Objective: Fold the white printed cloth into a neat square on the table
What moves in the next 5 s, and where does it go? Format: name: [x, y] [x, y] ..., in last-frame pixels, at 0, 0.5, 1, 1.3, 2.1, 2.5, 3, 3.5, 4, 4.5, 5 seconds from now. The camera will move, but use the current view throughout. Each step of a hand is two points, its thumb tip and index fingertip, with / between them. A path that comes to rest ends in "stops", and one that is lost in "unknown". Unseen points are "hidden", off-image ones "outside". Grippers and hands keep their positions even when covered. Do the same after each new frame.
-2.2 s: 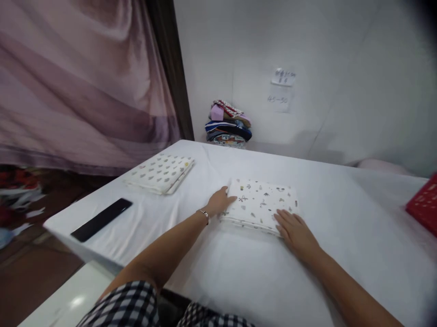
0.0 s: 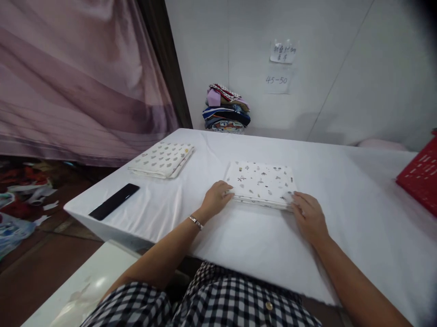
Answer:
white cloth with small mixed prints: [260, 183] [259, 181] [260, 182] [260, 182] [261, 181] [259, 179] [256, 180] [260, 183] [277, 195] [278, 192] [280, 192]
left hand: [231, 193]/[232, 189] [236, 194]/[240, 195] [236, 195]/[239, 194] [236, 196]/[239, 196] [247, 197]/[249, 199] [249, 199]/[250, 200] [251, 203]/[260, 197] [232, 179]/[230, 173] [251, 199]/[241, 188] [243, 188]/[246, 194] [238, 181]/[239, 176]
right hand: [294, 205]/[289, 196] [277, 202]/[271, 200] [280, 201]/[273, 200] [278, 204]/[273, 202] [273, 203]/[267, 201] [272, 203]/[266, 202] [277, 205]/[270, 203] [291, 189]/[293, 184] unknown

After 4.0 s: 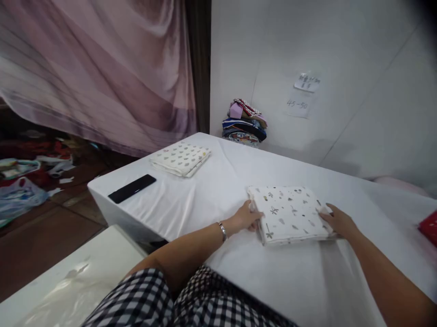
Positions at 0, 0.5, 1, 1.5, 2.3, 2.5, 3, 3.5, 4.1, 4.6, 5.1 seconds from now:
white cloth with small mixed prints: [289, 213] [290, 211] [291, 212] [287, 211] [280, 208] stops
left hand: [262, 213]/[251, 200] [254, 200]/[256, 207] [249, 192]/[251, 187] [245, 188]/[249, 186] [272, 203]/[268, 192] stops

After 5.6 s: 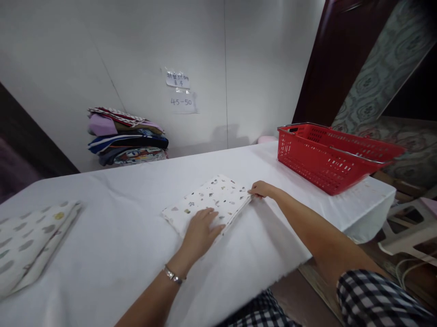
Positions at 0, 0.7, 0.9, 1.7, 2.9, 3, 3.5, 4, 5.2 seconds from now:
left hand: [221, 225]/[218, 214] [222, 229]/[222, 237] [223, 231]/[223, 235] [191, 244]/[203, 235] [163, 257]/[163, 247] [164, 255]/[164, 246] [178, 250]/[177, 237] [178, 243]/[175, 232] [180, 241]/[175, 225]
right hand: [249, 193]/[253, 195] [249, 193]/[252, 196] [250, 192]/[253, 195] [247, 209]/[247, 194] [224, 218]/[221, 208] [224, 218]/[221, 208] [228, 219]/[222, 214] [228, 231]/[222, 222] [228, 227]/[222, 221]

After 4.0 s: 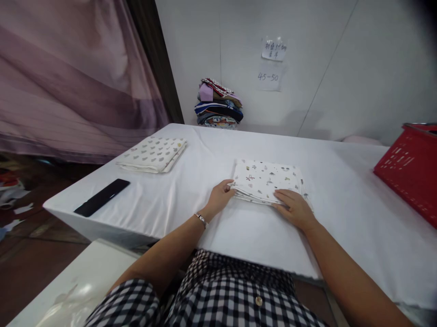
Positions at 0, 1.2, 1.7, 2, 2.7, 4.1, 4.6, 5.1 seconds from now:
left hand: [235, 190]/[234, 183] [236, 190]/[235, 178] [239, 186]/[236, 176] [240, 185]/[238, 174] [244, 195]/[241, 172] [246, 196]/[240, 174] [242, 196]/[240, 176] [236, 199]/[233, 176]
right hand: [276, 205]/[273, 195] [277, 201]/[274, 194] [273, 207]/[268, 204] [266, 211]/[258, 205] [271, 204]/[261, 197] [267, 201]/[263, 203] [266, 203]/[262, 204] [267, 203]/[260, 201]

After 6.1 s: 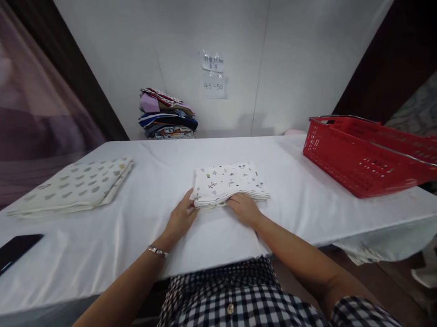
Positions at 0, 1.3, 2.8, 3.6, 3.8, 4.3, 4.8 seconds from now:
left hand: [198, 208]/[193, 189] [201, 197]/[195, 188] [195, 213]/[198, 209] [198, 210]/[196, 210] stops
right hand: [230, 204]/[226, 204] [227, 206]/[222, 205] [214, 208]/[210, 207] [209, 209]/[206, 207] [209, 209]/[206, 207] [208, 209]/[207, 208] [212, 208]/[210, 208]

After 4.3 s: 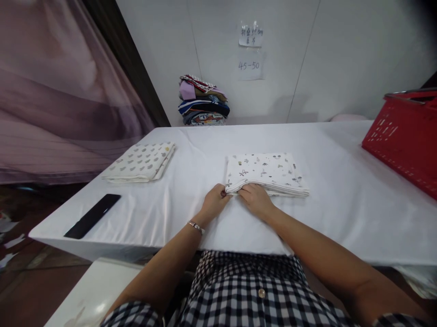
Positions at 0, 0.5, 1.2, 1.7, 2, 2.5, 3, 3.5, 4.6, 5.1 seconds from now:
left hand: [230, 196]/[227, 195] [230, 195]/[228, 195] [230, 195]/[227, 194] [233, 194]/[234, 192] [232, 193]/[235, 193] [235, 194]/[238, 193] [232, 196]/[237, 194] [232, 188]/[225, 199] [229, 186]/[227, 180] [244, 191]/[246, 191]
right hand: [240, 195]/[238, 194] [243, 195]/[241, 194] [243, 196]/[241, 195] [245, 192]/[241, 191] [244, 193]/[240, 192] [241, 194]/[240, 194] [261, 200]/[253, 198] [263, 197]/[252, 190] [285, 189]/[280, 184] [274, 189]/[268, 189]

